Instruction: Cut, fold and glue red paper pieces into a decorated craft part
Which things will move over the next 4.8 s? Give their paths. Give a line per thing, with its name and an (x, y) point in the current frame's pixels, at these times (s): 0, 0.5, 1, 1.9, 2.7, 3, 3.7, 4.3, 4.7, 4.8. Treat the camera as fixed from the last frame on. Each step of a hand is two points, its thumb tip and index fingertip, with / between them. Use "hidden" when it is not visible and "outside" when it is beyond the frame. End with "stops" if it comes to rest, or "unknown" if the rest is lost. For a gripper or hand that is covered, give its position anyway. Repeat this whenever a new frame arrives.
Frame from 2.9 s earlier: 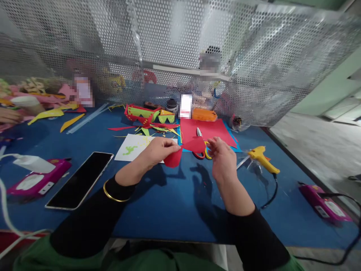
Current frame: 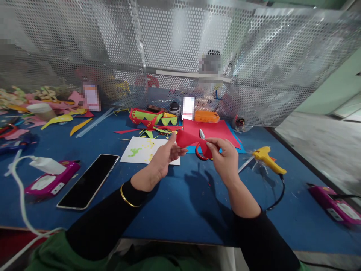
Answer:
red glasses-shaped paper cutout: (194, 140) (194, 143) (194, 143) (188, 170) (194, 173) (193, 173) (191, 167) (192, 158) (191, 152) (192, 153)
left hand: (179, 132)/(183, 148) (186, 141)/(182, 145) (186, 141)/(181, 144) (175, 105)/(176, 110) (188, 168)/(187, 170) (188, 170)/(186, 172) (187, 165)/(185, 169) (184, 151)/(179, 157) (181, 147)/(179, 153) (182, 147)/(180, 153)
right hand: (209, 142)/(204, 142) (218, 138)/(214, 136) (211, 143)/(209, 145) (208, 157)/(205, 158) (204, 168)/(201, 171) (203, 166)/(201, 172) (202, 163)/(198, 163) (210, 158)/(208, 163) (215, 154)/(217, 146) (212, 155)/(215, 148)

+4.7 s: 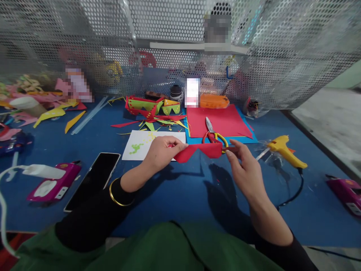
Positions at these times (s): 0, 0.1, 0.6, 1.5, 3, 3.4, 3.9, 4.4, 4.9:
red glasses-shaped paper cutout: (199, 150) (199, 150) (200, 152) (198, 165) (170, 154) (170, 155) (175, 164) (178, 169) (176, 173)
yellow hot glue gun: (284, 149) (284, 149) (284, 149) (284, 149) (282, 141) (309, 133) (227, 142) (213, 152) (208, 156)
left hand: (187, 144)/(185, 151) (188, 144)/(185, 151) (189, 140)/(182, 154) (194, 164)/(195, 168) (173, 144)/(172, 146) (174, 144)/(172, 147) (180, 152)/(177, 157) (186, 156)/(183, 159) (185, 155)/(183, 155)
right hand: (226, 151)/(228, 140) (222, 151)/(225, 142) (216, 154)/(218, 145) (212, 161)/(211, 150) (275, 146)/(283, 147) (284, 138)/(277, 138) (214, 142)/(214, 140) (202, 157)/(202, 145) (196, 162)/(196, 150)

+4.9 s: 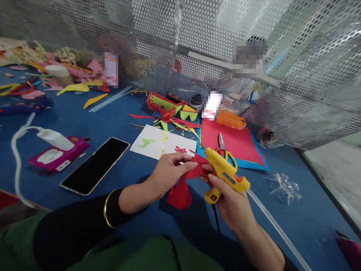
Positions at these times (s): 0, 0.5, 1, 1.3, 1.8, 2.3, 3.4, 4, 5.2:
red glasses-shaped paper cutout: (186, 179) (183, 176) (179, 179) (178, 179) (180, 183) (180, 183) (185, 198) stops
yellow hot glue gun: (225, 172) (238, 186) (239, 186) (226, 187) (228, 188) (228, 187) (235, 182) (232, 179) (227, 179)
left hand: (200, 164)/(197, 163) (197, 155)/(191, 160) (196, 158)/(193, 163) (197, 161)/(195, 164) (196, 165)/(195, 165) (196, 165)/(195, 165) (199, 180)/(200, 183) stops
right hand: (210, 174)/(212, 161) (218, 185)/(213, 182) (223, 186)/(214, 181) (211, 192)/(207, 187) (213, 191)/(208, 187) (213, 190)/(209, 186) (224, 181)/(219, 181) (211, 176)/(217, 173) (209, 175)/(214, 171)

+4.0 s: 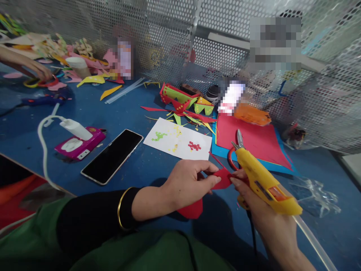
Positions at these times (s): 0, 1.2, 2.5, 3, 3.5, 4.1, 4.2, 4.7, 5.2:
red glasses-shaped paper cutout: (201, 197) (200, 196) (195, 181) stops
yellow hot glue gun: (265, 184) (257, 183) (248, 193) stops
left hand: (219, 179)/(220, 180) (219, 180)/(218, 182) (214, 160)/(214, 161) stops
right hand: (231, 177)/(237, 173) (229, 175)/(233, 171) (225, 186)/(225, 188) (225, 186)/(227, 191) (225, 186)/(229, 195) (225, 187)/(230, 195) (225, 186)/(229, 193) (223, 186)/(226, 189) (224, 186)/(226, 189)

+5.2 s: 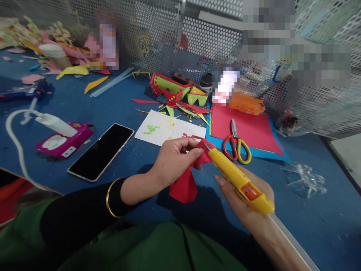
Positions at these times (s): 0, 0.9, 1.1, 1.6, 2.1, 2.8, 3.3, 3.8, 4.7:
red glasses-shaped paper cutout: (188, 172) (188, 172) (188, 172) (188, 172) (188, 171) (188, 171) (189, 166) (183, 149) (136, 111)
yellow hot glue gun: (239, 181) (239, 181) (239, 181) (238, 181) (238, 180) (258, 186) (281, 158) (346, 168) (327, 175)
left hand: (206, 151)/(205, 154) (205, 151)/(206, 154) (205, 151)/(205, 154) (205, 151)/(205, 153) (205, 150)/(205, 152) (206, 150)/(203, 152) (208, 147)/(202, 149) (200, 131)/(197, 126) (144, 89)/(141, 82)
right hand: (216, 175)/(219, 178) (211, 177)/(224, 185) (211, 178)/(224, 185) (210, 177)/(221, 182) (211, 177)/(223, 183) (223, 179)/(229, 187) (249, 156)/(244, 157) (316, 172)/(328, 180) (259, 150)/(258, 144)

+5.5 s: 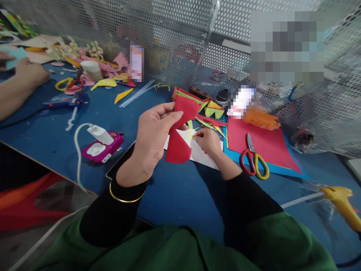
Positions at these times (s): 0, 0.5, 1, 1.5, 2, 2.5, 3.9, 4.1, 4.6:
red glasses-shaped paper cutout: (177, 129) (180, 130) (191, 144) (193, 144) (193, 147) (193, 148) (195, 147) (193, 148) (193, 150)
thin yellow-green paper strip: (193, 134) (192, 133) (211, 125) (211, 124) (208, 127) (206, 130) (207, 122) (206, 122) hidden
left hand: (187, 111)/(185, 108) (190, 115)/(188, 110) (199, 129)/(195, 119) (197, 131)/(197, 131) (208, 127)/(204, 134) (205, 129)/(204, 132) (205, 134)/(197, 133) (202, 136)/(204, 135) (206, 130)/(204, 138)
right hand: (195, 138)/(194, 138) (195, 138)/(195, 139) (213, 123)/(215, 124) (215, 122)/(218, 121) (207, 136)/(203, 132) (212, 126)/(209, 127) (208, 126)/(208, 131) (209, 127)/(209, 130) (207, 132)/(202, 138)

